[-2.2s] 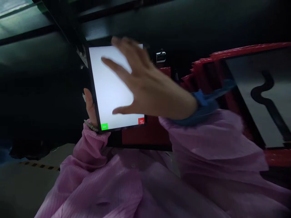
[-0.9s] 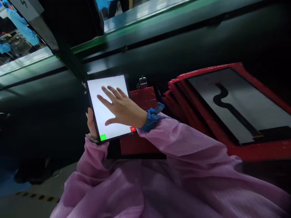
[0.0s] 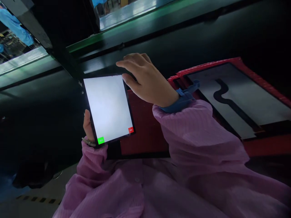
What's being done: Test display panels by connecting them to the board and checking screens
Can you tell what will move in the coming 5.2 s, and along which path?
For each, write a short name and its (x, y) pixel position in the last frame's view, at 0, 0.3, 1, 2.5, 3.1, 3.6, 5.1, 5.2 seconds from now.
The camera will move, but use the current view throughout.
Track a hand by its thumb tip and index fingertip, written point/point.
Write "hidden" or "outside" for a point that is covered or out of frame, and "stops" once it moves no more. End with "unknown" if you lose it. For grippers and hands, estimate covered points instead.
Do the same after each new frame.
black-framed display panel: (108, 109) (127, 116) (136, 121) (140, 115) (139, 116) (139, 116) (148, 115) (149, 114)
red bubble-wrap sleeve: (142, 124) (142, 124) (142, 124) (142, 124) (142, 124) (142, 124) (155, 116) (155, 115)
test board's orange ribbon cable: hidden (107, 109) (107, 109) (107, 109) (113, 112) (116, 116) (104, 100) (104, 100)
left hand: (87, 107)/(103, 102) (123, 110)/(122, 100) (116, 136)/(113, 129) (121, 141)/(126, 131) (112, 111)/(114, 110) (117, 117)/(117, 120) (128, 118)/(115, 101) (130, 120)/(117, 104)
right hand: (124, 76)/(113, 66) (114, 78)/(112, 67) (124, 88)/(119, 77) (146, 96)/(146, 84) (118, 117)/(118, 120) (120, 119)/(121, 120) (143, 79)/(138, 81) (145, 77)/(140, 80)

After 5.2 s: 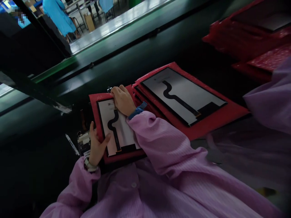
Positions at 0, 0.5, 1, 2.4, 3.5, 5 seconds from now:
black-framed display panel: (118, 125) (76, 145) hidden (48, 158) stops
red bubble-wrap sleeve: (118, 127) (79, 150) hidden (49, 159) stops
black-framed display panel: (181, 96) (181, 96) (181, 96) (181, 96) (114, 128) (116, 130)
red bubble-wrap sleeve: (184, 99) (184, 99) (184, 99) (184, 99) (116, 132) (119, 132)
left hand: (108, 133)/(95, 121) (67, 157)/(64, 152) unknown
right hand: (112, 93)/(109, 96) (110, 97)/(107, 98) (105, 114)/(103, 113) (176, 132)/(173, 133) (142, 147)/(132, 131) (112, 134)/(102, 120)

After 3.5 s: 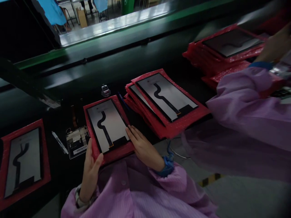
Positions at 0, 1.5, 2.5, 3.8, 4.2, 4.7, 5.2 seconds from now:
test board's orange ribbon cable: (74, 117) hidden (90, 126) (92, 128) (92, 130) (76, 131) (76, 131)
left hand: (101, 151)/(93, 139) (72, 116)/(65, 108) (91, 125)/(94, 129) (96, 129)/(96, 133) (97, 129)/(98, 132) (78, 145)/(81, 141) (92, 152)/(92, 140)
right hand: (133, 143)/(125, 128) (105, 131)/(95, 117) (98, 128)/(101, 131) (98, 129)/(100, 133) (97, 131)/(100, 134) (96, 131)/(94, 127) (98, 127)/(95, 124)

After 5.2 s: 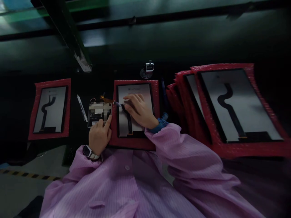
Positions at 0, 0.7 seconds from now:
left hand: (107, 126)/(110, 115) (117, 132)/(120, 126)
right hand: (125, 105)/(122, 100) (149, 120)/(151, 112)

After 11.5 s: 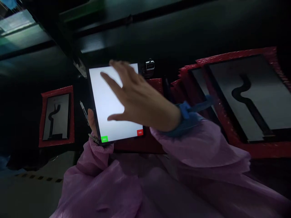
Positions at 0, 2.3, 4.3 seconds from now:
black-framed display panel: hidden (112, 104) (111, 92)
right hand: (111, 114)/(102, 75) (119, 87)/(109, 75) (162, 12)/(164, 55)

